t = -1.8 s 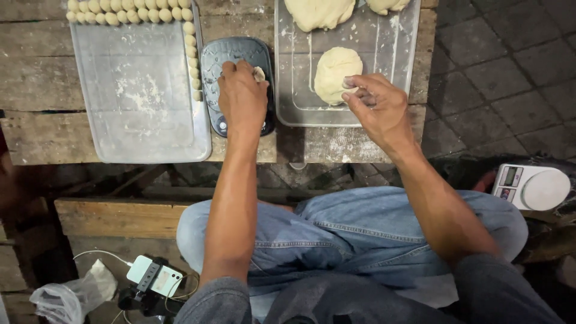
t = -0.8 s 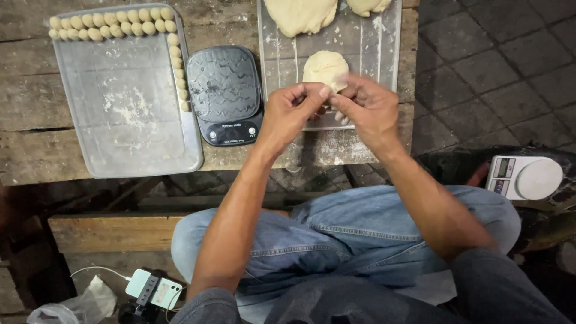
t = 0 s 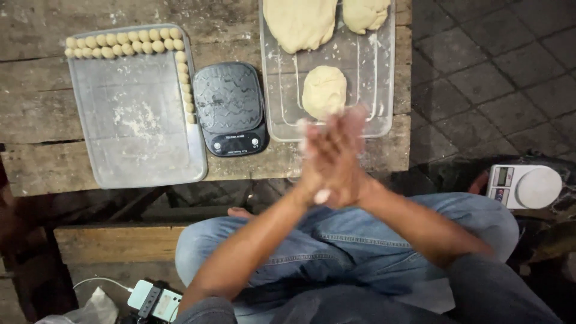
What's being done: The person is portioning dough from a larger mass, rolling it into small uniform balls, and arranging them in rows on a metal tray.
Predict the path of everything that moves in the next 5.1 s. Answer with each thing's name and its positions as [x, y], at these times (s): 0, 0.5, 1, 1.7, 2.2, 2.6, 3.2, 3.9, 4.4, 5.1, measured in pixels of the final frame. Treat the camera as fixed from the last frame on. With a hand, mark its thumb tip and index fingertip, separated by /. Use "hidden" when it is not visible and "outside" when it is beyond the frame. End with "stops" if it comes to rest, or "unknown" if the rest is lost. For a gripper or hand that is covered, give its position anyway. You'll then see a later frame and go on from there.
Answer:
rounded lump of dough: [324, 91] [324, 91] [324, 91] [324, 91] [324, 91] [324, 91] [324, 91] [324, 91] [324, 91] [331, 75]
small dough ball: hidden hidden hidden hidden hidden hidden [187, 150] [195, 125] [192, 133] [192, 133]
left hand: [329, 145]/[338, 140] [348, 151]/[353, 133] [342, 161]/[343, 154] outside [327, 318]/[337, 305] [310, 235]/[314, 225] [198, 144]/[193, 138] [193, 132]/[186, 127] [221, 150]/[214, 139] [332, 168]/[300, 135]
right hand: [315, 190]/[306, 133] [329, 156]/[328, 105] [335, 178]/[331, 129] outside outside outside/[280, 279] [408, 172]/[406, 150] [397, 163]/[395, 150] [357, 164]/[364, 144] [316, 68]/[320, 53]

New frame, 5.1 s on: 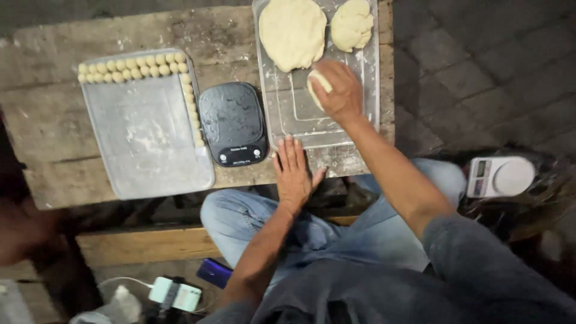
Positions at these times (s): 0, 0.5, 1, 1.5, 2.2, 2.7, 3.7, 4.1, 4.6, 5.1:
rounded lump of dough: [322, 88] [334, 122] [330, 95] [332, 114] [321, 123] [323, 116] [324, 129] stops
small dough ball: hidden hidden hidden hidden hidden hidden [330, 158] [242, 121] [239, 120] [325, 192]
left hand: [326, 170]/[297, 143] [324, 169]/[298, 145] [331, 175]/[301, 147] [328, 177]/[297, 147] [330, 179]/[298, 145] [329, 180]/[299, 146] [336, 165]/[330, 154] [241, 121]/[234, 121] [239, 123]/[231, 122] [327, 196]/[321, 191]
right hand: [309, 85]/[311, 70] [317, 149]/[332, 125] [312, 98]/[314, 80] [301, 140]/[303, 111] [324, 140]/[339, 121] [333, 131]/[345, 120] [360, 154]/[341, 147] [373, 168]/[364, 165] [356, 175]/[352, 170] [327, 213]/[331, 196]

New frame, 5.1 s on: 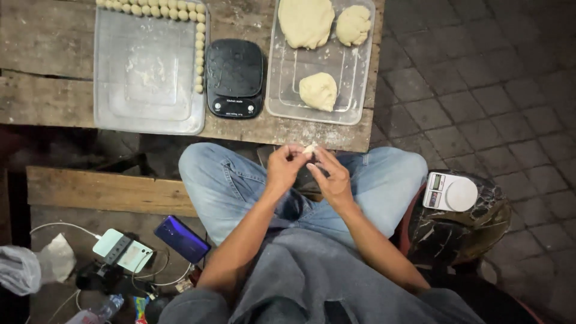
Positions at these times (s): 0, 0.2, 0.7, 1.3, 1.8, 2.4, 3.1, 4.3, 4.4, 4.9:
small dough ball: [310, 149] [312, 155] [311, 159] hidden hidden hidden hidden [199, 97] stops
left hand: [310, 155]/[304, 153] [315, 157]/[310, 151] [309, 159]/[306, 151] [305, 154]/[311, 144] [291, 157]/[289, 143] [295, 140]/[301, 121] [301, 155]/[299, 138] [196, 103]/[192, 92] [194, 100]/[188, 88] [250, 125]/[249, 108]
right hand: [309, 167]/[316, 149] [313, 164]/[318, 152] [312, 164]/[318, 151] [300, 161]/[304, 138] [308, 156]/[304, 117] [286, 168]/[284, 135] [285, 174]/[279, 131] [318, 161]/[319, 148] [318, 161]/[319, 148] [330, 126]/[344, 112]

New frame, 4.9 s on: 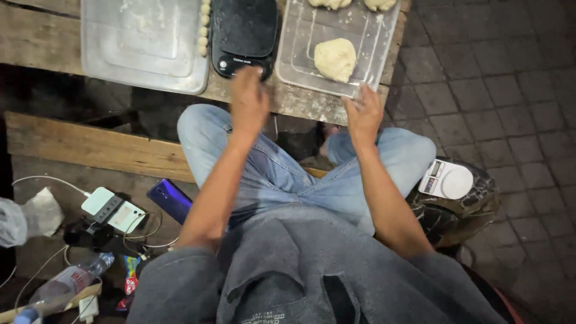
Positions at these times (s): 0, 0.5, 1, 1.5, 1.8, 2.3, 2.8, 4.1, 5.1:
small dough ball: hidden hidden [345, 88] [345, 97] [333, 98] [254, 24] [254, 22] [330, 125] hidden
left hand: [259, 89]/[259, 68] [322, 106]/[334, 78] [332, 98]/[345, 70] [329, 109]/[329, 72] [332, 100]/[332, 92] [247, 25]/[248, 20] [253, 30]/[246, 18] [317, 111]/[316, 99] [320, 153]/[323, 140]
right hand: [344, 98]/[361, 84] [339, 77]/[350, 68] [340, 89]/[348, 84] [358, 100]/[352, 98] [353, 100]/[344, 98] [346, 125]/[340, 124] [338, 128]/[337, 123] [325, 130]/[326, 116] [308, 135]/[326, 88]

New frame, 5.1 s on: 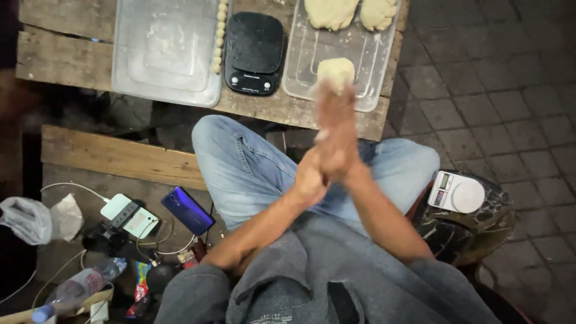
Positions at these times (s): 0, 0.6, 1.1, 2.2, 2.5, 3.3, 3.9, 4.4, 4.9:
rounded lump of dough: [336, 74] [336, 74] [336, 74] [336, 74] [336, 74] [336, 74] [334, 70] [339, 62] [336, 74]
small dough ball: hidden hidden hidden [255, 96] [210, 77] stops
left hand: [321, 158]/[323, 147] [316, 129]/[321, 134] [306, 133]/[309, 109] [266, 102]/[264, 93] [210, 81]/[210, 69] [210, 85]/[205, 71] [307, 122]/[305, 94] [315, 120]/[307, 96] [309, 119]/[308, 96]
right hand: [306, 137]/[319, 92] [311, 127]/[337, 104] [319, 113]/[312, 88] [333, 122]/[338, 96] [333, 145]/[339, 129] [351, 115]/[363, 98] [312, 91]/[315, 64] [333, 63]/[341, 48] [336, 99]/[320, 64]

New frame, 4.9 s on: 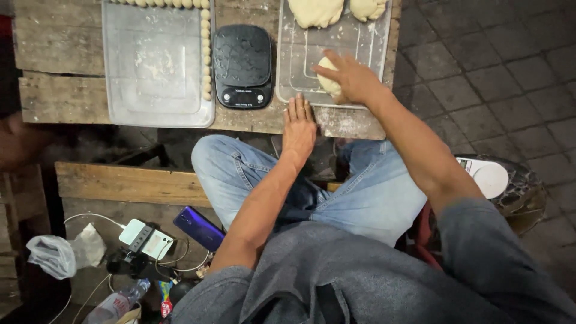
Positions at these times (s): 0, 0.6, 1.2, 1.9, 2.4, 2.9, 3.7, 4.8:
rounded lump of dough: [331, 76] [334, 84] [326, 56] [324, 79] [324, 79] [324, 79] [332, 74] [319, 62]
left hand: [310, 123]/[306, 99] [314, 123]/[307, 99] [320, 123]/[309, 98] [291, 114]/[302, 104] [267, 149]/[265, 145] [332, 47]/[311, 65] [336, 104]/[330, 47] [350, 87]/[329, 41]
right hand: [336, 100]/[314, 66] [321, 100]/[330, 85] [312, 50]/[341, 35] [383, 47]/[379, 40] unknown

